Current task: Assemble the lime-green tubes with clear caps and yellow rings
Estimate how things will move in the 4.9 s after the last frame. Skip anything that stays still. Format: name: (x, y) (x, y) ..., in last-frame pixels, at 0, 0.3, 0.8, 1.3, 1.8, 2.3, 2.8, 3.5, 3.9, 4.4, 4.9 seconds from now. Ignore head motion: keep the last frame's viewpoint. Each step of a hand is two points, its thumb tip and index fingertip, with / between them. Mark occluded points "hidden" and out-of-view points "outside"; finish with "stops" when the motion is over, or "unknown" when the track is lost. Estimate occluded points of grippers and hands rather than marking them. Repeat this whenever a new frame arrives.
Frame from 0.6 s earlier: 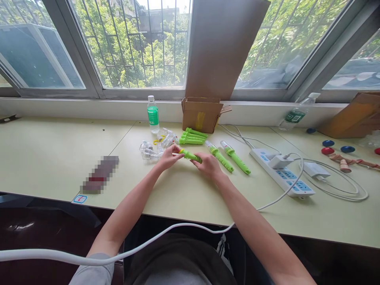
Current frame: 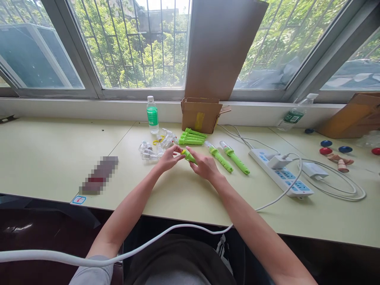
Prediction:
lime-green tube: (192, 158) (192, 160) (192, 159) (193, 158) (193, 159) (193, 159) (193, 161) (195, 166) (195, 165) (196, 166) (194, 161)

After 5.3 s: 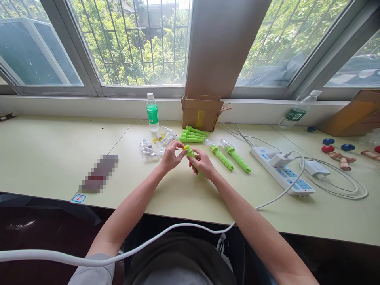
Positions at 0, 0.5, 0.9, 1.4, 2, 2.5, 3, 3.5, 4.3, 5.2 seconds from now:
right hand: (188, 157)/(187, 150) (189, 155)/(186, 152) (189, 155)/(186, 153) (189, 155)/(186, 153) (188, 161)/(187, 154) (186, 157)/(188, 157) stops

